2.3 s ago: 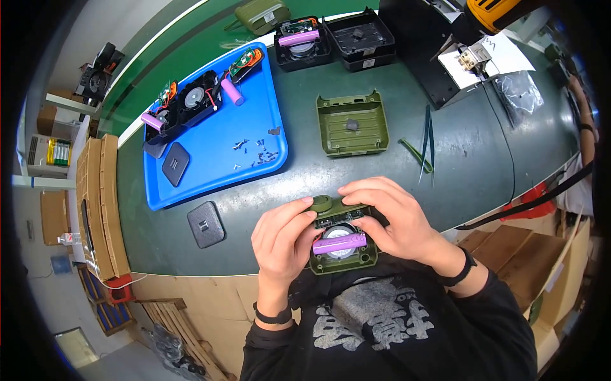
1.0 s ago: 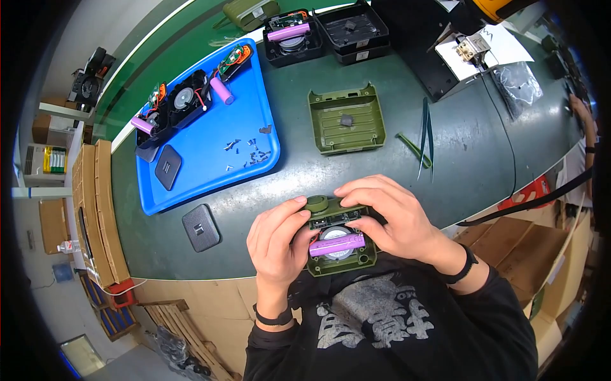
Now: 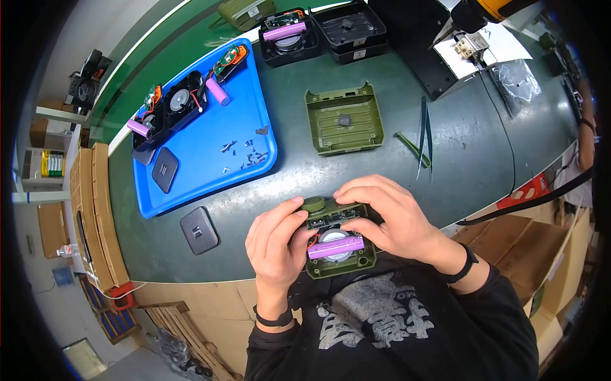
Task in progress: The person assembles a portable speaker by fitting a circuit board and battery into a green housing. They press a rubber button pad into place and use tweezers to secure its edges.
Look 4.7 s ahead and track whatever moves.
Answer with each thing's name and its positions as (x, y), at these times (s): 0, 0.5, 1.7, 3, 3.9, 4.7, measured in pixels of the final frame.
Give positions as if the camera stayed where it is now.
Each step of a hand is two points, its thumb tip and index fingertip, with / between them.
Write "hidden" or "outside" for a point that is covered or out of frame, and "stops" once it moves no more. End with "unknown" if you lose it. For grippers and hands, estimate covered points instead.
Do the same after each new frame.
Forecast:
green control panel with knob and circuit board: (330, 211) (329, 214) (336, 220) (336, 225) stops
left hand: (314, 221)/(301, 211) (309, 225)/(290, 210) (350, 240)/(333, 200) stops
right hand: (347, 227)/(345, 200) (344, 226)/(343, 203) (345, 224)/(335, 201) (348, 227)/(328, 203) stops

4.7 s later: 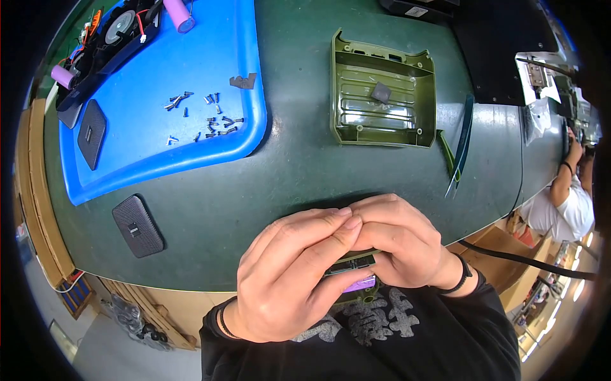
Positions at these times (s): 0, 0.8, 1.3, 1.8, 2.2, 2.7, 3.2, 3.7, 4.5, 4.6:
green control panel with knob and circuit board: (349, 260) (350, 259) (331, 246) (343, 269) (344, 272) (355, 271) (353, 266) (354, 260) (354, 257) (355, 254)
left hand: (365, 271)/(352, 221) (366, 274)/(351, 220) (338, 279)/(320, 223) (344, 291)/(339, 261) (350, 288)/(348, 267) (362, 285)/(366, 255) (367, 282)/(362, 244) (357, 272)/(355, 238) stops
right hand: (357, 249)/(343, 232) (357, 250)/(344, 233) (355, 257)/(357, 238) (389, 276)/(402, 218) (375, 281)/(357, 244) (356, 270)/(362, 248) (356, 262)/(364, 249) (370, 257)/(366, 246) (376, 251)/(360, 235) (379, 248)/(357, 229)

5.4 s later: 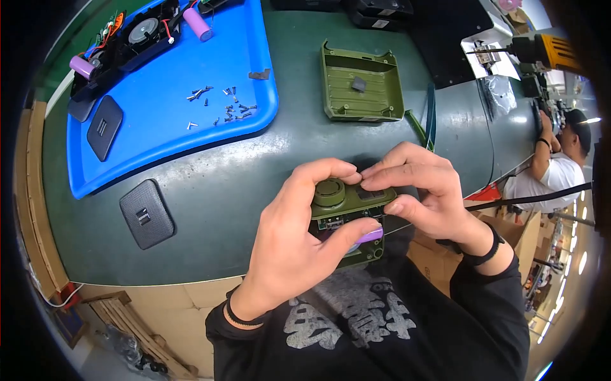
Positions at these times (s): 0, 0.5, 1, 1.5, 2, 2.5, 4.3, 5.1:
green control panel with knob and circuit board: (349, 201) (347, 194) (347, 179) (348, 179) (349, 178) (350, 198) (346, 205) (348, 204)
left hand: (357, 223)/(343, 169) (352, 221)/(338, 166) (337, 191)/(327, 153) (337, 185)/(322, 152) (339, 188)/(323, 148) (354, 218)/(339, 168) unknown
right hand: (380, 208)/(367, 184) (376, 189)/(367, 175) (379, 167)/(370, 166) (377, 167)/(363, 164) (356, 205)/(359, 164) (363, 204)/(363, 179) (367, 201)/(360, 187) (370, 203)/(363, 189)

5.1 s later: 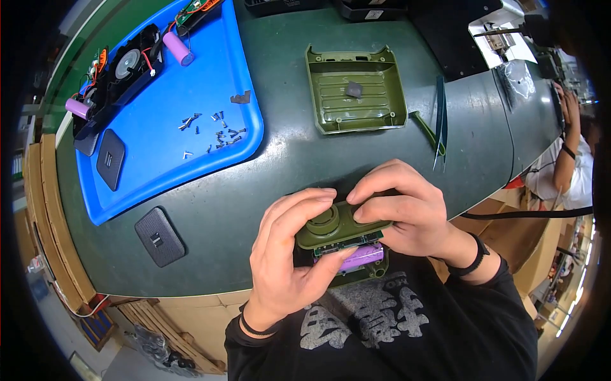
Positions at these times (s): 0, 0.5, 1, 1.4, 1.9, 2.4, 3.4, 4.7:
green control panel with knob and circuit board: (343, 228) (342, 216) (342, 203) (340, 199) (339, 198) (338, 198) (335, 201) (340, 200)
left hand: (350, 244)/(324, 198) (344, 239)/(316, 192) (327, 228)/(305, 179) (319, 224)/(296, 177) (319, 221)/(293, 175) (319, 221)/(297, 177) (318, 223)/(299, 184) (316, 228)/(284, 182)
right hand: (370, 221)/(357, 213) (356, 227)/(356, 193) (351, 219)/(364, 158) (353, 218)/(360, 164) (371, 195)/(363, 163) (371, 195)/(362, 164) (369, 197)/(361, 169) (367, 195)/(361, 159)

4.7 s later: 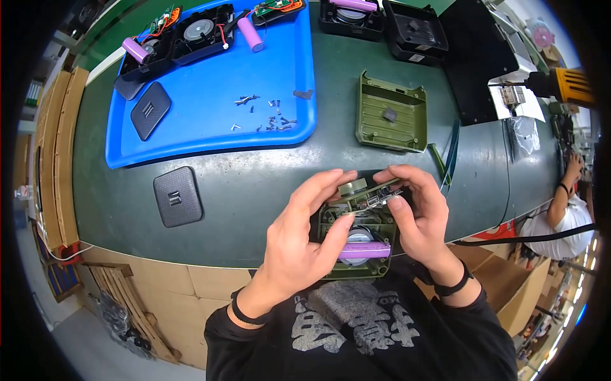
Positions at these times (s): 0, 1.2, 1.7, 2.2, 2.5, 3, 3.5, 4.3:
green control panel with knob and circuit board: (368, 195) (377, 217) (380, 218) (379, 221) (377, 221) (378, 218) (376, 212) (376, 210)
left hand: (342, 216)/(331, 167) (354, 227)/(348, 192) (351, 224)/(347, 215) (349, 230)/(350, 222) (352, 229)/(351, 223) (354, 228)/(353, 224) (348, 222)/(342, 217) (347, 221)/(344, 212)
right hand: (386, 199)/(389, 167) (385, 232)/(390, 203) (382, 233)/(386, 212) (385, 233)/(389, 219) unknown

